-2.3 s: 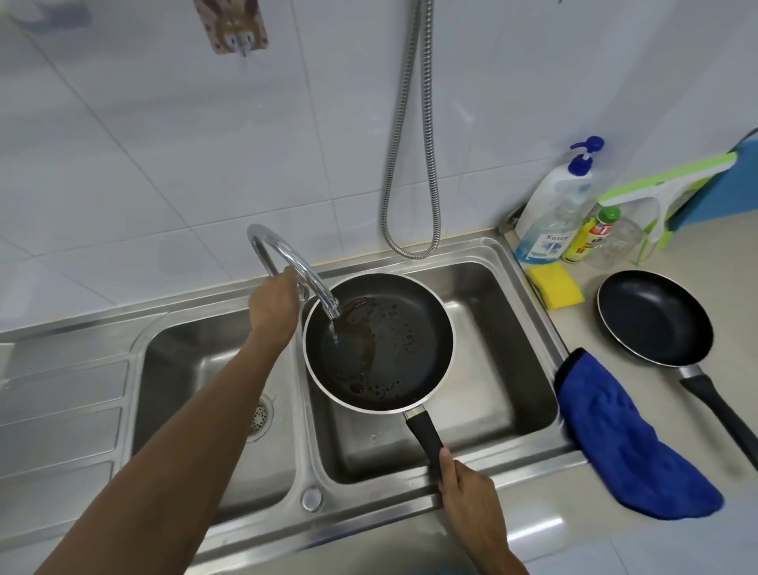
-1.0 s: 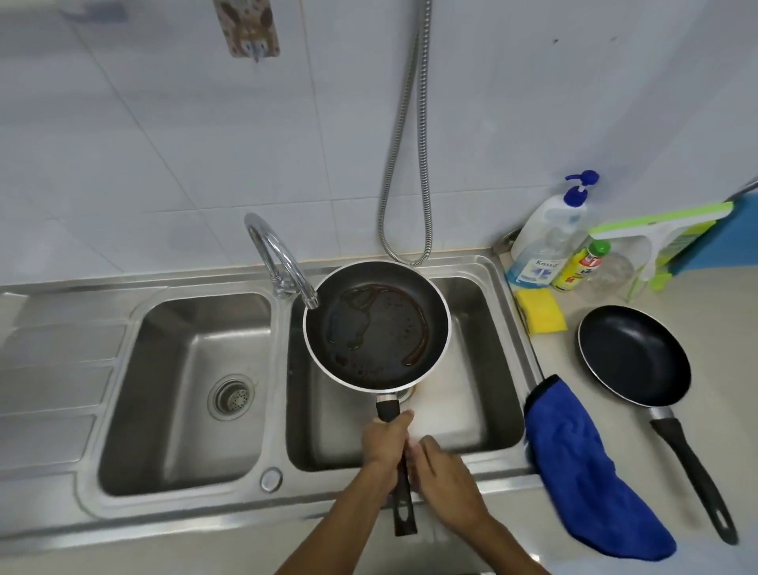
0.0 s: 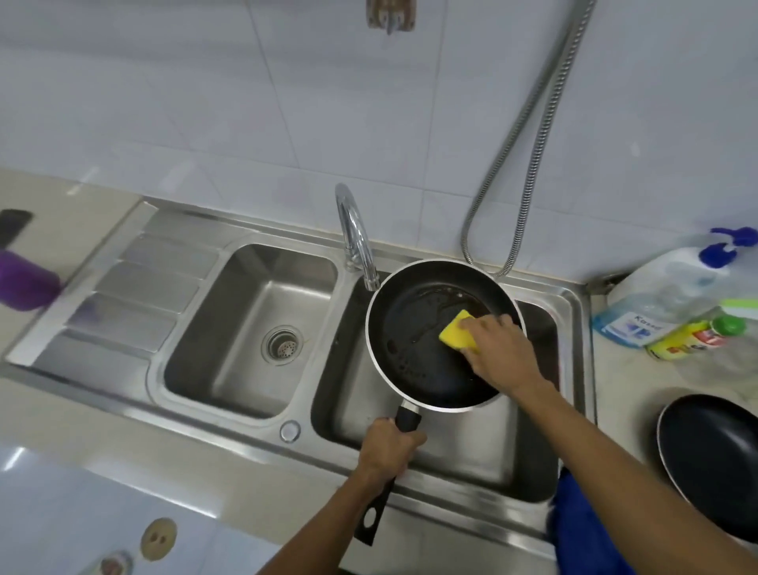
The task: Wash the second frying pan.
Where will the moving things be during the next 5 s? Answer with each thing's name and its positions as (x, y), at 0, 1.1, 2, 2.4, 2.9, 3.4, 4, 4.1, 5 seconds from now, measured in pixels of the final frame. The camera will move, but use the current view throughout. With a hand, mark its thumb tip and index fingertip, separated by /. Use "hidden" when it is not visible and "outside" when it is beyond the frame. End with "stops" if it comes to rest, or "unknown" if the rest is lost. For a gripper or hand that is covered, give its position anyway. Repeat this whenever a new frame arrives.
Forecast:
large black frying pan with silver rim: (443, 338) (437, 338) (457, 326) (460, 352) (452, 369) (436, 349) (432, 340) (444, 352) (417, 342)
yellow sponge: (459, 332) (447, 299) (390, 336) (389, 307) (483, 306) (467, 386) (418, 386) (451, 380) (370, 355)
left hand: (421, 440)/(411, 445) (391, 432)/(379, 437) (400, 411)/(390, 418) (403, 434)/(387, 438) (390, 450)/(376, 455) (379, 432)/(370, 430) (380, 413)/(365, 408) (383, 418)/(367, 411) (381, 432)/(367, 444)
right hand: (470, 355)/(470, 328) (458, 318)/(452, 302) (402, 351)/(392, 333) (405, 327)/(392, 311) (484, 330)/(486, 310) (480, 383)/(475, 379) (429, 401)/(420, 389) (453, 384)/(454, 375) (383, 368)/(372, 356)

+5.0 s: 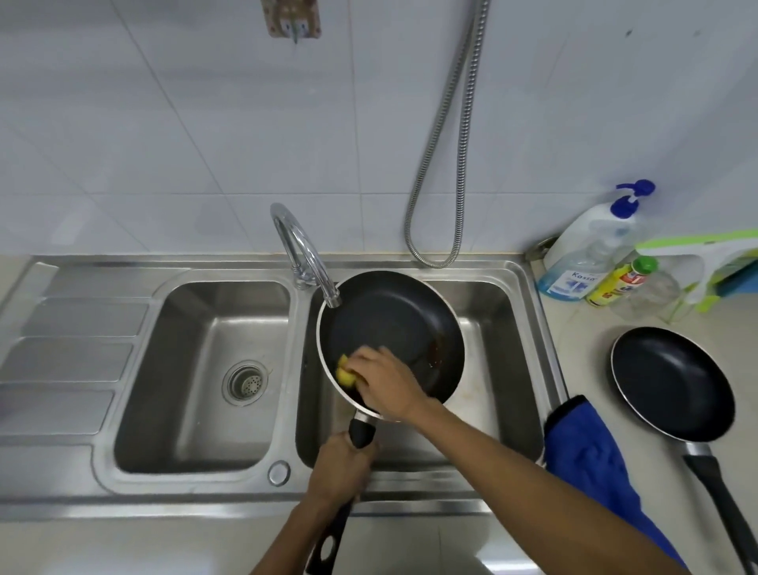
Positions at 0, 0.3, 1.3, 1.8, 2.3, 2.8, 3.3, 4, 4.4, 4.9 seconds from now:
large black frying pan with silver rim: (390, 346) (404, 347) (409, 343) (422, 361) (411, 351) (410, 356) (395, 348) (393, 342) (407, 349) (413, 351)
yellow sponge: (345, 371) (398, 303) (474, 290) (356, 298) (417, 378) (354, 327) (418, 374) (550, 328) (555, 314) (566, 327)
left hand: (376, 446)/(366, 463) (387, 453)/(374, 460) (389, 444)/(378, 459) (390, 458)/(380, 474) (390, 454)/(380, 466) (390, 456)/(384, 474) (377, 443)/(366, 459) (389, 440)/(381, 448) (406, 446)/(395, 455) (416, 449)/(411, 461)
right hand: (361, 381)/(347, 371) (414, 318)/(405, 298) (470, 310)/(481, 301) (378, 323)/(359, 299) (432, 389)/(421, 373) (368, 340)/(362, 330) (428, 386)/(421, 372) (550, 323)/(553, 321) (560, 332)/(565, 316) (563, 390)/(572, 370)

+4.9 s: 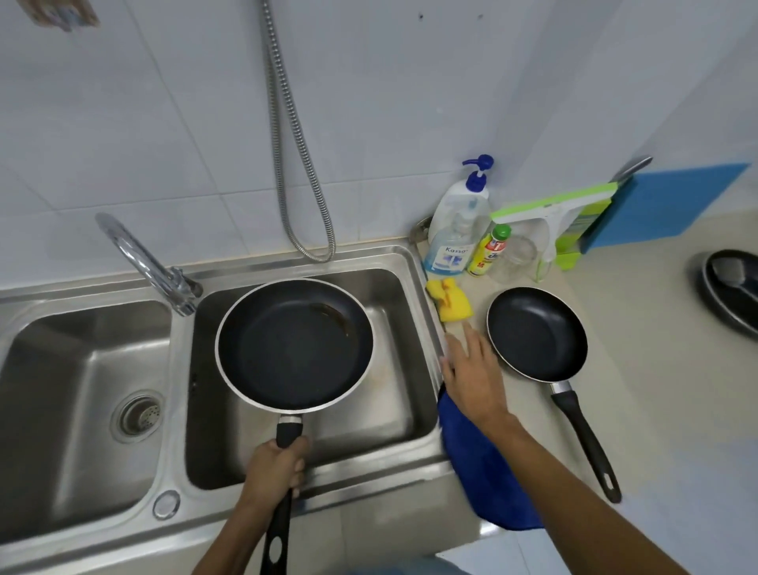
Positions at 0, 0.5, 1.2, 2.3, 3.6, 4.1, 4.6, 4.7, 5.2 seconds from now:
large black frying pan with silver rim: (295, 347) (311, 363) (288, 364) (287, 355) (303, 355) (307, 376) (285, 367) (288, 368) (269, 365)
blue cloth: (486, 468) (493, 453) (267, 380) (297, 420) (231, 380) (320, 327) (314, 392) (266, 415) (263, 422)
left hand: (308, 445)/(300, 458) (313, 465)/(306, 474) (278, 480)/(260, 493) (267, 476)/(253, 488) (278, 465)/(256, 474) (280, 492)/(248, 507) (274, 473)/(253, 492) (273, 477)/(252, 494) (269, 477)/(248, 494)
right hand: (445, 358)/(453, 338) (464, 440)/(476, 410) (270, 402)/(261, 371) (285, 405)/(295, 386) (238, 396)/(218, 377) (311, 285)/(318, 271) (325, 397)/(320, 380) (288, 413)/(278, 398) (277, 408)/(277, 386)

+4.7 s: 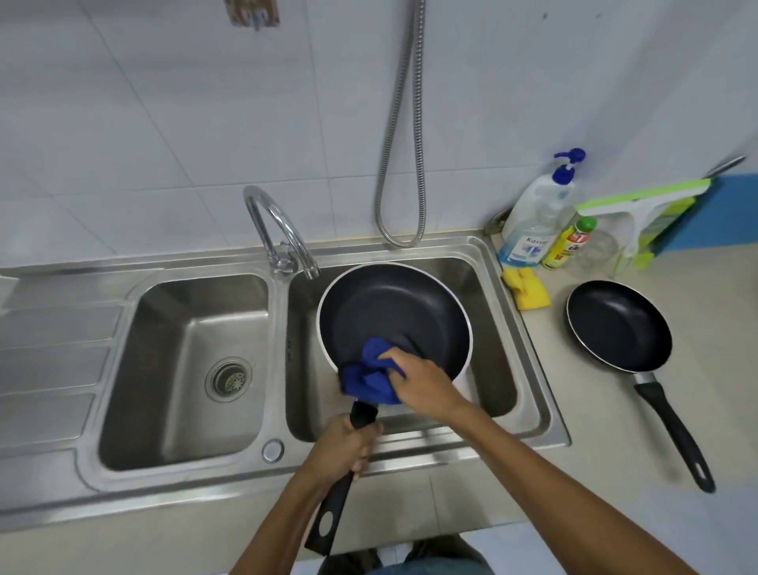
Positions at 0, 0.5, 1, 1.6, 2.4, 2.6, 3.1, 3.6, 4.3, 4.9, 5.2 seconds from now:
large black frying pan with silver rim: (394, 332) (378, 328) (395, 325) (389, 325) (390, 330) (395, 330) (417, 332) (387, 330) (390, 322) (397, 338) (370, 330)
blue cloth: (373, 373) (377, 376) (371, 368) (436, 321) (354, 374) (363, 384) (373, 294) (405, 356) (413, 297) (352, 360) (370, 360)
left hand: (380, 428)/(367, 438) (376, 428)/(364, 438) (382, 437)/(374, 439) (382, 432)/(371, 441) (394, 436)/(382, 442) (391, 439)/(379, 445) (404, 447)/(388, 455) (383, 433)/(376, 438) (392, 430)/(376, 442) (398, 447)/(388, 453) (376, 433)/(366, 448)
right hand: (391, 374)/(379, 361) (386, 366)/(383, 348) (361, 381)/(360, 356) (437, 324)/(437, 317) (346, 369)/(341, 366) (353, 373)/(346, 368) (369, 295)/(369, 282) (404, 346)/(411, 342) (415, 293)/(412, 282) (348, 360)/(357, 368) (378, 368)/(374, 353)

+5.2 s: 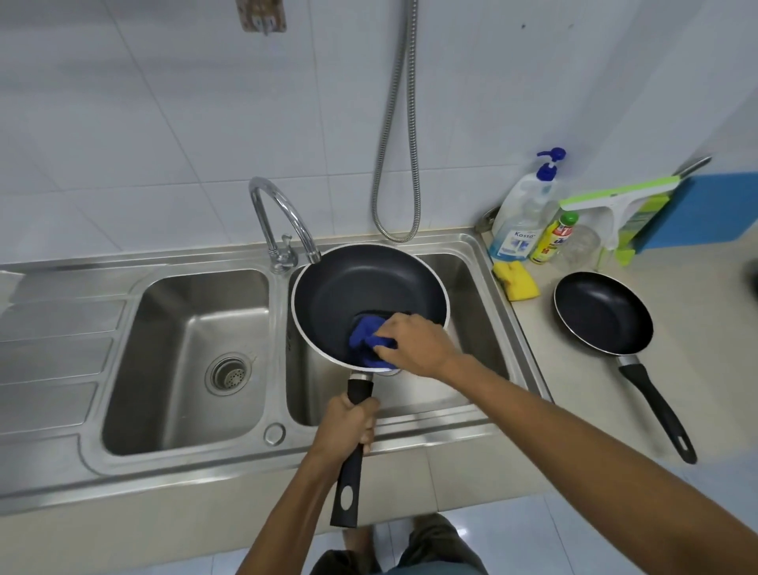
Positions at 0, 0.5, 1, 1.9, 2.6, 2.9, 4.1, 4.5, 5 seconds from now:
large black frying pan with silver rim: (370, 309) (402, 322) (385, 321) (355, 300) (459, 285) (619, 286) (722, 312) (706, 316) (696, 318)
blue cloth: (370, 340) (426, 285) (495, 316) (561, 382) stops
left hand: (376, 408)/(367, 419) (400, 423)/(383, 435) (385, 411)/(375, 419) (400, 371)/(399, 392) (535, 385)/(543, 416) (728, 400)/(747, 439) outside outside outside
right hand: (376, 348)/(372, 335) (445, 305)/(433, 283) (508, 316)/(513, 302) (422, 391)/(407, 411) (562, 425)/(543, 467) outside outside outside outside

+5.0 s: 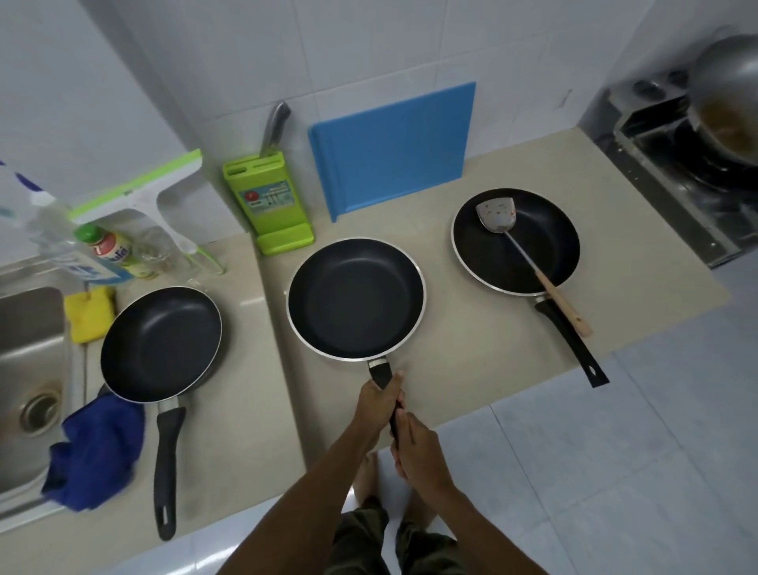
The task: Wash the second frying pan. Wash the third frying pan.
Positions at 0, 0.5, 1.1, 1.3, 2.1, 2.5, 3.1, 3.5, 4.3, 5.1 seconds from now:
black frying pan with food specks: (516, 242) (516, 242) (516, 242) (516, 242) (504, 247) (506, 246) (506, 233) (362, 276) outside outside
metal spatula with wooden handle: (529, 261) (529, 261) (529, 261) (529, 261) (530, 257) (531, 256) (534, 249) (389, 308) outside outside
left hand: (401, 372)/(403, 397) (394, 384)/(397, 406) (401, 381)/(376, 389) (457, 352)/(426, 339) (571, 322)/(558, 329) (570, 318)/(576, 319) (570, 326)/(574, 329) (428, 418)/(430, 433) outside outside
right hand: (397, 421)/(392, 439) (394, 419)/(386, 450) (419, 415)/(419, 431) (478, 385)/(486, 383) (562, 347)/(568, 353) (564, 343)/(566, 350) (561, 365)/(572, 382) (414, 489)/(417, 515) outside outside

